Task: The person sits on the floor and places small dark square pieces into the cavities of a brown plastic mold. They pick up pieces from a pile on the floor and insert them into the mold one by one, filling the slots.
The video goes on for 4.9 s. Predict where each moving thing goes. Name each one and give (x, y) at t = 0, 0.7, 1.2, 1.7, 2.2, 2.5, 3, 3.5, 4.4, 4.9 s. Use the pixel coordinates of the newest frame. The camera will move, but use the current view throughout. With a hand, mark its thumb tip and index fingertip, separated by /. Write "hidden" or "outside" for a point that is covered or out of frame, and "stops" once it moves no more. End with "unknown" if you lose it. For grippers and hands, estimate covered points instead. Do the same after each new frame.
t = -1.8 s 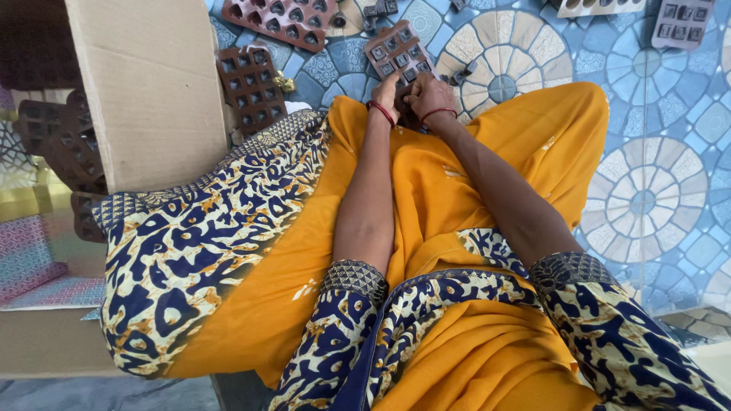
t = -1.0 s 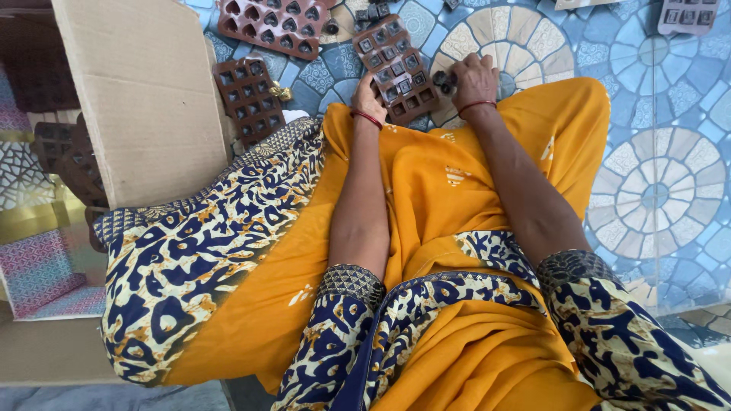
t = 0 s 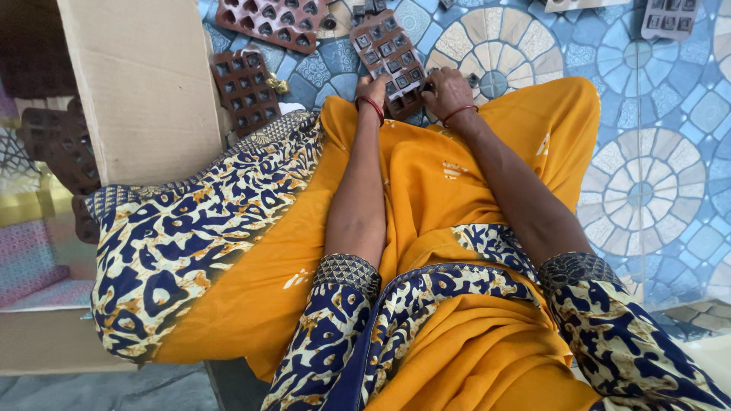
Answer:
small dark square piece: (445, 83) (445, 83) (445, 83) (445, 83) (460, 84) hidden hidden hidden hidden hidden
right hand: (426, 94)/(430, 86) (432, 87)/(440, 87) (425, 93)/(437, 87) (484, 55)/(486, 57) (468, 67)/(468, 63) (455, 56)/(457, 48) (459, 39)/(454, 33) (425, 94)/(429, 84) (416, 98)/(419, 90) (412, 92)/(417, 85)

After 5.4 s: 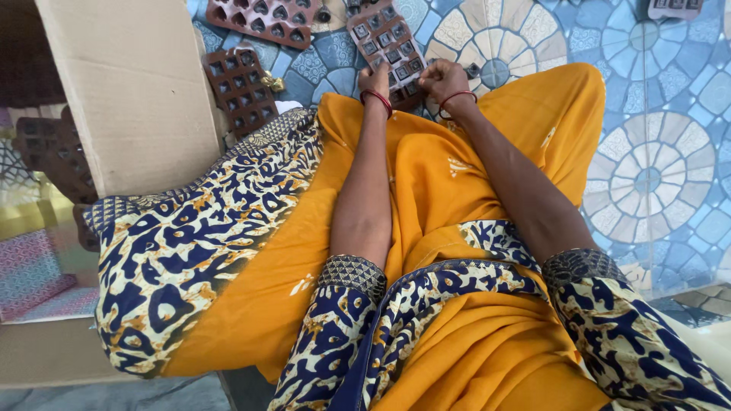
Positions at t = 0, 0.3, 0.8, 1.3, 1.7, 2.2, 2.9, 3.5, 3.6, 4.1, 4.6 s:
small dark square piece: hidden hidden hidden outside outside (435, 16) (431, 22) stops
small dark square piece: hidden hidden hidden outside outside (442, 24) (439, 32) stops
left hand: (386, 58)/(382, 61) (387, 63)/(386, 71) (390, 62)/(382, 71) (395, 59)/(375, 66) (398, 60)/(375, 70) (393, 61)/(390, 66) (395, 67)/(395, 81) (395, 68)/(396, 83) (394, 68)/(394, 81) (391, 67)/(393, 82) (404, 85)/(382, 79)
right hand: (422, 81)/(425, 80) (410, 90)/(418, 86) (406, 89)/(424, 85) outside (434, 1)/outside (444, 62)/(452, 34) (410, 93)/(405, 84) (405, 93)/(408, 86) (405, 91)/(409, 86) (409, 88)/(414, 87) (428, 74)/(429, 77)

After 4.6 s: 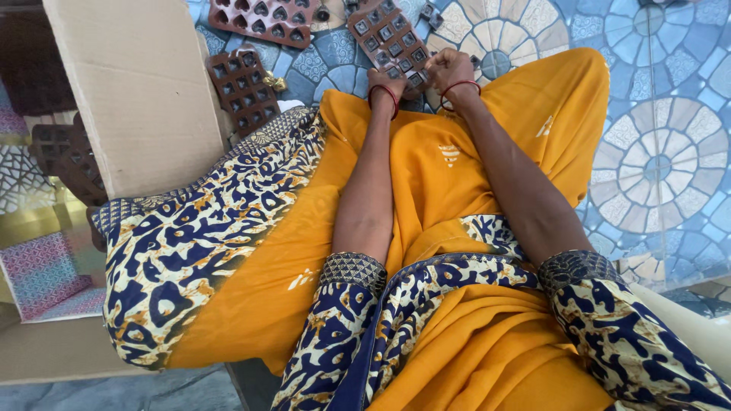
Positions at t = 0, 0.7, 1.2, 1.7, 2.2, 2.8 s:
brown mold with square cavities: (391, 47) (406, 44) (433, 36) (663, 7) (673, 95) outside
left hand: (407, 78)/(384, 74) (415, 66)/(414, 70) (372, 57)/(383, 66) (381, 76)/(360, 66) (393, 78)/(362, 57) (389, 87)/(356, 59)
right hand: (429, 66)/(430, 69) (436, 54)/(428, 74) (444, 38)/(442, 33) (678, 33)/(682, 24) (691, 101)/(686, 98) outside

